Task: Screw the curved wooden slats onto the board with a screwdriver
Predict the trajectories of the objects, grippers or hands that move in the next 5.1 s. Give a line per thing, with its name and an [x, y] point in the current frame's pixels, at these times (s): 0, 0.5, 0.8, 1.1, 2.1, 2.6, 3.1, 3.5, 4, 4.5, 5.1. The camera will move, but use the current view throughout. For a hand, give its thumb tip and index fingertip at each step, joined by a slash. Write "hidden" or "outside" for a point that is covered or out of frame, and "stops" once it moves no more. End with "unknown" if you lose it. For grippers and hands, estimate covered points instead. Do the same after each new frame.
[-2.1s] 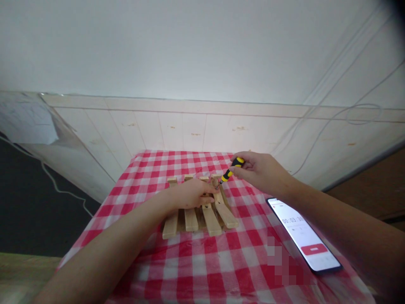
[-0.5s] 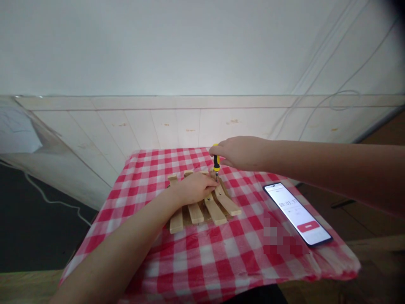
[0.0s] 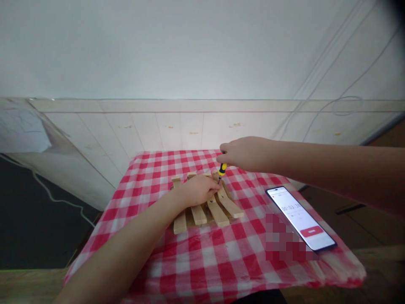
yellow and black screwdriver: [223, 166] [219, 175] [220, 176] [220, 167] [222, 172] [224, 169] [225, 170] [223, 169] [224, 169] [224, 168] [223, 164]
left hand: [217, 191]/[219, 197] [218, 190]/[221, 195] [217, 190]/[220, 195] [217, 190]/[221, 195] [216, 190]/[221, 194] [217, 190]/[223, 193] [219, 190]/[225, 189] [219, 189]/[225, 188] [219, 189]/[224, 189] stops
right hand: [228, 164]/[224, 165] [212, 170]/[217, 168] [217, 174]/[216, 174] [218, 164]/[212, 157] [217, 163]/[226, 161] [227, 164]/[225, 165] [219, 165]/[226, 160] [222, 169]/[222, 166] [217, 165]/[225, 166] [213, 159]/[229, 160] [221, 156]/[223, 154]

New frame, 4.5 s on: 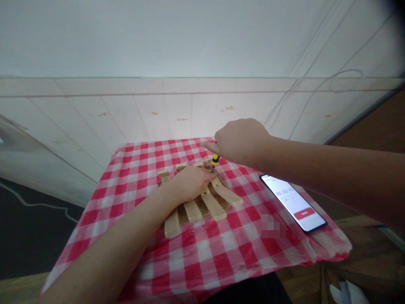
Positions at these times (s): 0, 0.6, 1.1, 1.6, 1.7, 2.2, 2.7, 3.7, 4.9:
yellow and black screwdriver: [216, 157] [215, 152] [216, 152] [225, 156] [224, 156] [219, 150] [217, 150] [221, 153] [216, 151]
right hand: [203, 147]/[222, 148] [212, 143]/[215, 141] [214, 142]/[212, 144] [222, 147]/[224, 150] [224, 150]/[221, 150] [220, 143]/[218, 145] [214, 141]/[220, 146] [214, 144]/[228, 145] [216, 145]/[220, 146]

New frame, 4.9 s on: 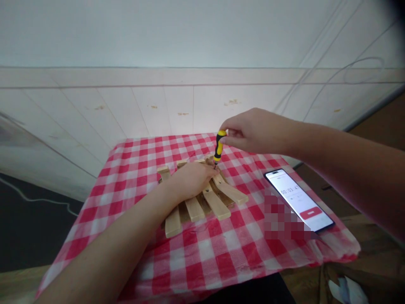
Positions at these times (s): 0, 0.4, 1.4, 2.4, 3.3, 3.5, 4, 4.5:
yellow and black screwdriver: [219, 148] [221, 149] [225, 153] [219, 148] [217, 150] [220, 148] [219, 154] [220, 150]
right hand: [220, 141]/[223, 142] [221, 146]/[216, 147] [217, 147]/[230, 147] [212, 132]/[224, 138] [209, 144]/[218, 141] [221, 143]/[219, 143] [214, 152]/[211, 151] [210, 137]/[232, 142]

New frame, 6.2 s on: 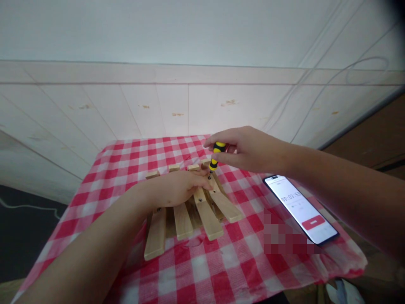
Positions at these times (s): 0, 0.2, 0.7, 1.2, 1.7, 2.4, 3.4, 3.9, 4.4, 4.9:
yellow and black screwdriver: [215, 159] [214, 157] [219, 158] [217, 157] [209, 156] [224, 158] [219, 157] [217, 158] [215, 161] [221, 158]
right hand: [213, 155]/[203, 149] [215, 154]/[203, 144] [213, 149]/[207, 147] [212, 147]/[216, 146] [211, 160]/[197, 144] [221, 152]/[221, 154] [212, 144]/[213, 142] [210, 145]/[210, 145] [215, 156]/[204, 147] [214, 153]/[217, 153]

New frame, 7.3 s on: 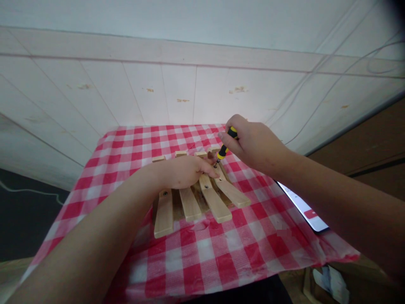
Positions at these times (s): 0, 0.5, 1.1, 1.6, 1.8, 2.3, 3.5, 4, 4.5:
yellow and black screwdriver: [225, 147] [222, 145] [224, 147] [218, 148] [223, 143] [218, 144] [237, 147] [234, 150] [230, 150]
right hand: [221, 135]/[224, 133] [217, 133]/[218, 133] [222, 132]/[223, 138] [211, 141]/[215, 142] [217, 128]/[231, 133] [211, 132]/[218, 129] [241, 139]/[242, 144] [238, 138]/[237, 144] [233, 137]/[228, 140]

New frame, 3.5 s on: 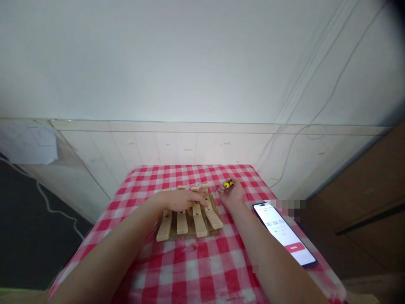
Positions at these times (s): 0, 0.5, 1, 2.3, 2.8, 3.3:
yellow and black screwdriver: [227, 185] [225, 187] [221, 187] [214, 194] [206, 207] hidden
left hand: [192, 205]/[206, 209] [193, 207]/[206, 209] [174, 192]/[180, 199] [156, 164]/[156, 174] [140, 217]/[145, 217] [160, 224]/[160, 225]
right hand: [230, 179]/[230, 182] [227, 178]/[227, 182] [222, 177]/[220, 179] [215, 204]/[217, 190] [203, 220]/[204, 207] unknown

